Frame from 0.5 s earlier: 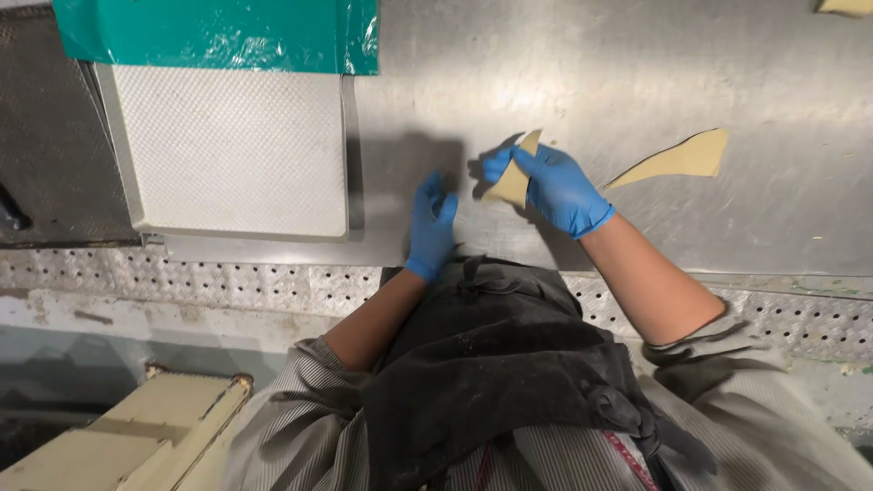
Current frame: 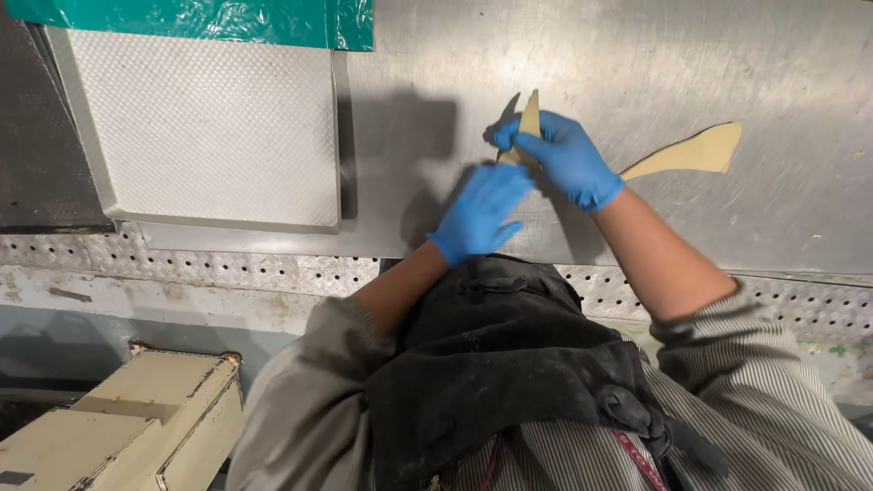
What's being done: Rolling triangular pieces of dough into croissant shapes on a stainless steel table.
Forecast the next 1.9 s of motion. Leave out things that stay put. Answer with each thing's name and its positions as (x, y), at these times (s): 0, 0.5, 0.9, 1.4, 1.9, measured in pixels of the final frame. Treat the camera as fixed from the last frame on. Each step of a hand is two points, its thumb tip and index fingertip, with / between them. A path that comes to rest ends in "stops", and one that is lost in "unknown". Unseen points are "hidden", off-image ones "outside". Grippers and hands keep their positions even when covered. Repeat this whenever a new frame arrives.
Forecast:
triangular piece of dough: (527, 136) (511, 148) (513, 131) (509, 132) (504, 130)
left hand: (515, 219)/(517, 172) (513, 233)/(523, 186) (515, 226)/(529, 180) (493, 190)/(494, 178) (491, 205)/(499, 175)
right hand: (516, 136)/(503, 126) (501, 136)/(494, 134) (515, 62)/(526, 58) (511, 192)/(511, 176) (515, 207)/(515, 181)

